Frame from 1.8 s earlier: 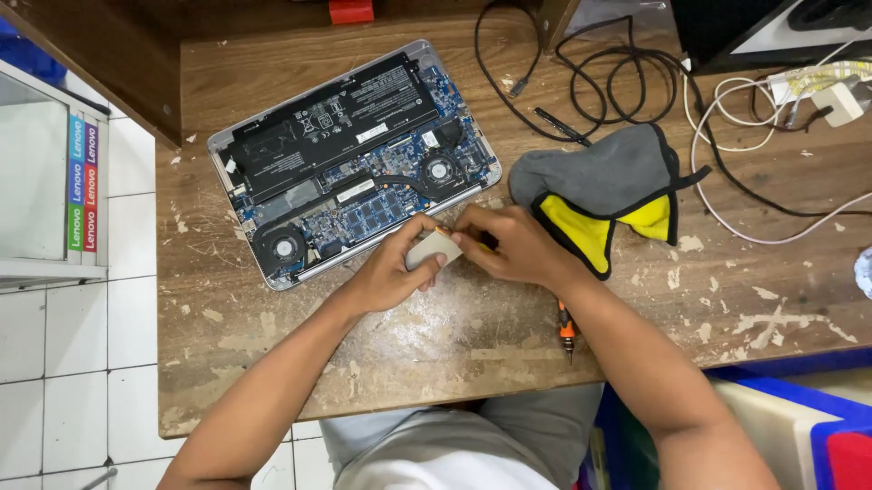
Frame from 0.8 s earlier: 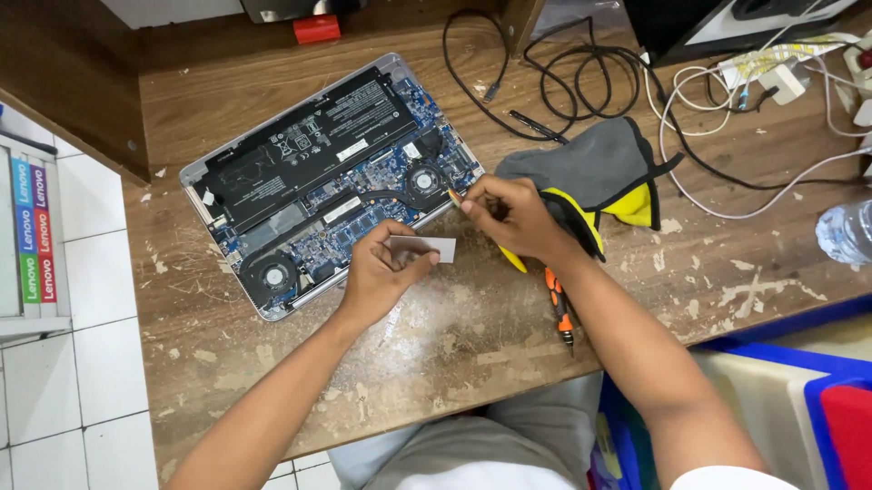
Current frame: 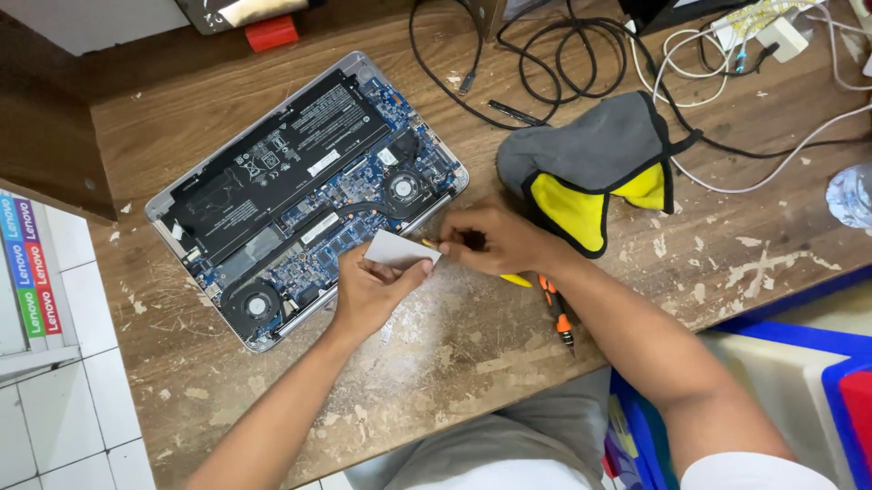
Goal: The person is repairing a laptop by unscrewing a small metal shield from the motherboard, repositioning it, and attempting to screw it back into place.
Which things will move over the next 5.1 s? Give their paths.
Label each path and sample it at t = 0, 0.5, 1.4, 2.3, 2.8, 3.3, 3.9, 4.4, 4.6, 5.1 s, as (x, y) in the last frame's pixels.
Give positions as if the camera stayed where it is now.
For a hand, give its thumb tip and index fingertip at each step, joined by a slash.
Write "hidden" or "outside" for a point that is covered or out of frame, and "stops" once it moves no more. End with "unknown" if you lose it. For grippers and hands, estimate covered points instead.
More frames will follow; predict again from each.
small metal shield plate: (401, 252) (411, 255) (413, 265) (388, 267) (385, 264) (383, 262) (381, 261) (380, 256) (387, 255) (388, 256)
yellow toothbrush: (480, 264) (468, 259) (463, 259) (442, 276) (434, 276) (433, 275) (434, 274) (446, 253) (441, 258) (450, 255)
black USB cable: (447, 93) (447, 93) (447, 93) (443, 92) (407, 27) (394, 38) (438, 81) stops
left hand: (436, 265)/(417, 264) (434, 274)/(426, 267) (441, 275)/(428, 268) (413, 255)/(399, 256) (410, 255)/(401, 254) (406, 252)/(395, 253) (410, 254)/(397, 247) (402, 246)/(399, 239) (405, 249)/(398, 242) (400, 247)/(390, 245)
right hand: (438, 248)/(447, 253) (439, 234)/(436, 237) (429, 234)/(427, 239) (476, 125)/(482, 107) (424, 33)/(412, 31) (391, 43)/(387, 26) (428, 279)/(418, 260) (436, 267)/(423, 241) (426, 274)/(417, 245) (437, 270)/(428, 242)

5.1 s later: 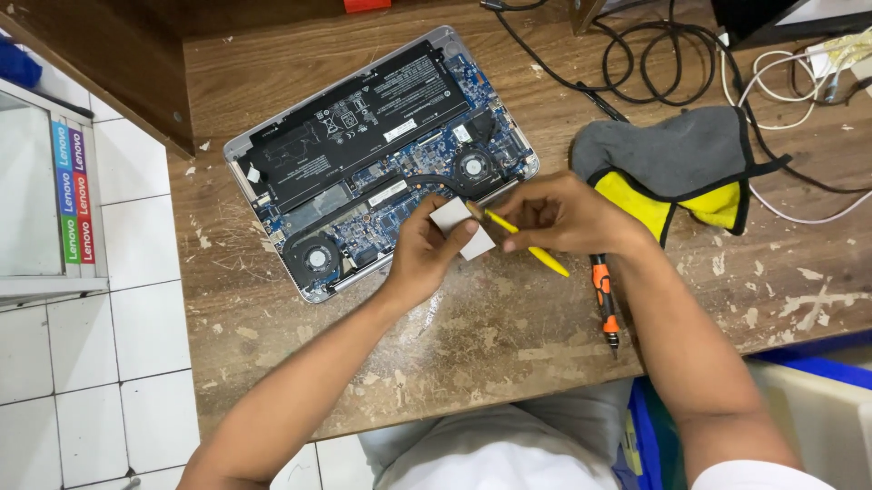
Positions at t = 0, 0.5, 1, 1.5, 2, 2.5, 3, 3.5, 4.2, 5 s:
yellow toothbrush: (519, 237) (527, 240) (512, 240) (544, 209) (532, 230) (547, 233) (543, 217) (543, 225) (531, 243) (527, 219)
left hand: (477, 220)/(464, 218) (463, 218)/(448, 214) (496, 243)/(476, 238) (494, 241)/(481, 237) (489, 243)/(486, 251) (483, 235)/(482, 249) (472, 225)/(494, 224) (460, 230)/(478, 189) (464, 227)/(444, 226) (473, 231)/(463, 219)
right hand: (504, 250)/(498, 221) (512, 255)/(508, 228) (495, 251)/(493, 225) (522, 193)/(518, 186) (498, 219)/(502, 219) (513, 223)/(518, 220) (519, 197)/(521, 190) (508, 209)/(514, 208) (496, 223)/(501, 227) (506, 193)/(508, 190)

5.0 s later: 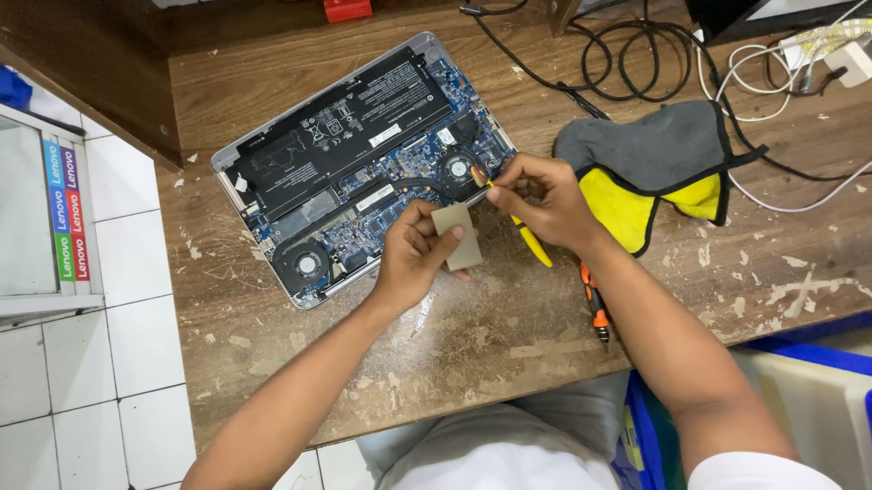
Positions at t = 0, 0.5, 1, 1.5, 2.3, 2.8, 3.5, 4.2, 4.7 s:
small metal shield plate: (456, 235) (450, 233) (446, 225) (460, 221) (461, 231) (460, 226) (449, 213) (434, 212) (429, 210)
yellow toothbrush: (514, 218) (511, 211) (505, 210) (508, 204) (501, 223) (504, 241) (508, 233) (502, 212) (508, 232)
left hand: (460, 232)/(451, 220) (458, 232)/(462, 216) (463, 236)/(462, 209) (478, 261)/(468, 196) (484, 272)/(472, 195) (483, 271)/(468, 193) (449, 216)/(457, 200) (426, 213)/(419, 214) (419, 211)/(412, 213)
right hand: (492, 194)/(494, 190) (480, 214)/(485, 211) (476, 213)/(482, 210) (486, 202)/(490, 201) (476, 226)/(477, 224) (481, 250)/(489, 248) (490, 242)/(492, 241) (485, 215)/(490, 218) (481, 241)/(489, 238)

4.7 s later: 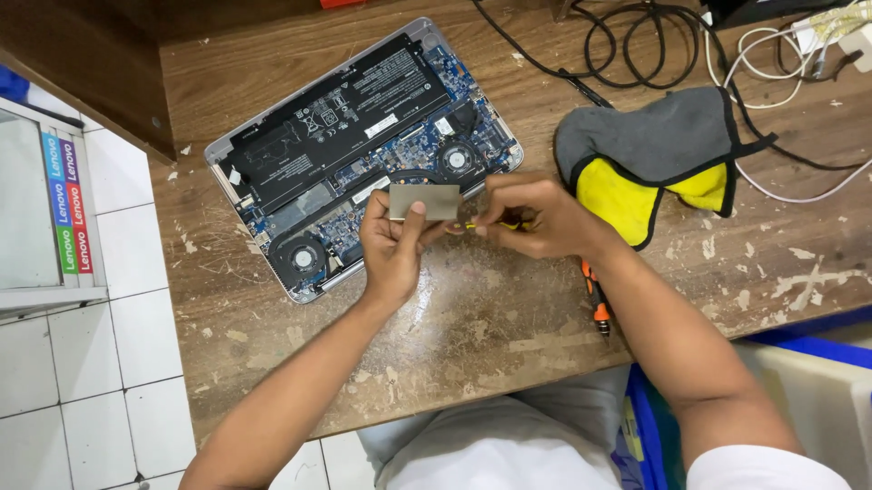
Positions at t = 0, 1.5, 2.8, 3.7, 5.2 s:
small metal shield plate: (424, 203) (426, 206) (425, 206) (431, 207) (454, 216)
left hand: (414, 203)/(406, 206) (417, 206)/(410, 212) (418, 207)/(410, 212) (422, 213)/(414, 217) (458, 218)/(453, 203)
right hand: (476, 234)/(485, 231) (484, 228)/(488, 230) (481, 224)/(490, 226) (484, 225)/(489, 226) (492, 251)/(492, 242)

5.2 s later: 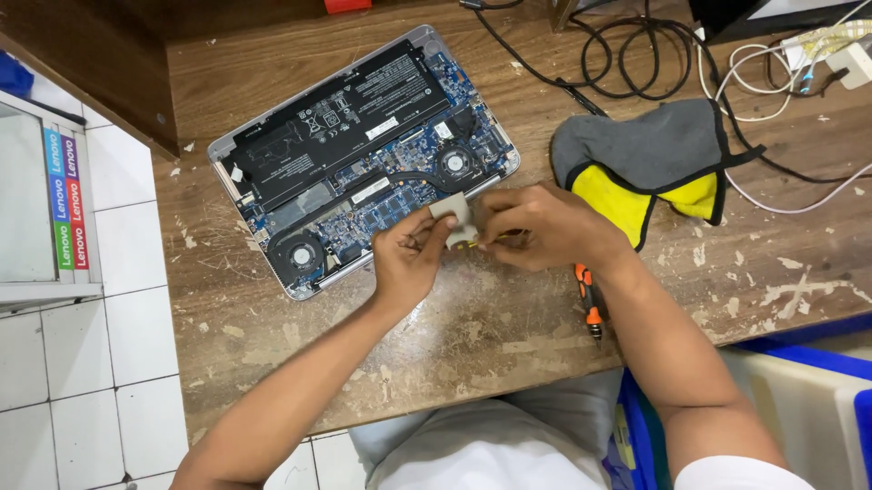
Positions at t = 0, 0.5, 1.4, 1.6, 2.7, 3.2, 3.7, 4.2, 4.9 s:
small metal shield plate: (451, 218) (452, 220) (441, 221) (442, 224) (451, 240) stops
yellow toothbrush: (501, 238) (500, 241) (515, 240) (507, 234) (498, 212) (492, 208) (505, 210) stops
left hand: (455, 220)/(450, 205) (453, 223)/(449, 206) (430, 218)/(429, 206) (438, 217)/(437, 202) (452, 225)/(462, 212) (455, 229)/(462, 216) (452, 230)/(458, 222) (450, 225)/(456, 213) (461, 254)/(473, 220)
right hand: (487, 252)/(488, 244) (488, 255)/(489, 256) (496, 253)/(498, 252) (487, 244)/(494, 243) (478, 214)/(486, 217) (479, 210)/(483, 216) (479, 213)/(487, 215) (488, 213)/(492, 210) (487, 220)/(497, 217)

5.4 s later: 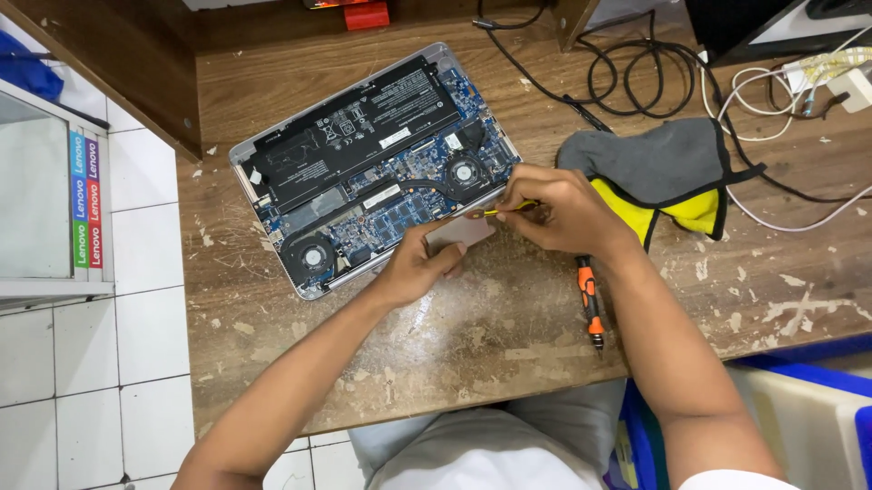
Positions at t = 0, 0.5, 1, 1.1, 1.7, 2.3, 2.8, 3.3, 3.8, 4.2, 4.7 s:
small metal shield plate: (461, 234) (461, 239) (461, 243) (461, 243) (445, 221) (458, 239) (462, 256) (449, 249) stops
yellow toothbrush: (518, 208) (496, 221) (490, 222) (490, 222) (510, 201) (504, 208) (492, 224) (501, 209) (501, 215) (503, 206) (506, 202)
left hand: (465, 247)/(480, 241) (475, 253)/(468, 276) (471, 263)/(468, 279) (471, 262)/(469, 276) (453, 235)/(475, 211) (459, 251)/(485, 241) (462, 261)/(476, 249) (465, 249)/(474, 262) (465, 250)/(474, 266) (463, 248)/(472, 263) (467, 251)/(478, 267)
right hand: (501, 216)/(507, 212) (483, 227)/(491, 226) (470, 223)/(484, 228) (473, 225)/(486, 228) (501, 203)/(511, 207) (481, 216)/(485, 224) (470, 228)/(479, 231) (485, 215)/(491, 219) (475, 224)/(488, 226) (484, 213)/(495, 216) (485, 205)/(494, 210)

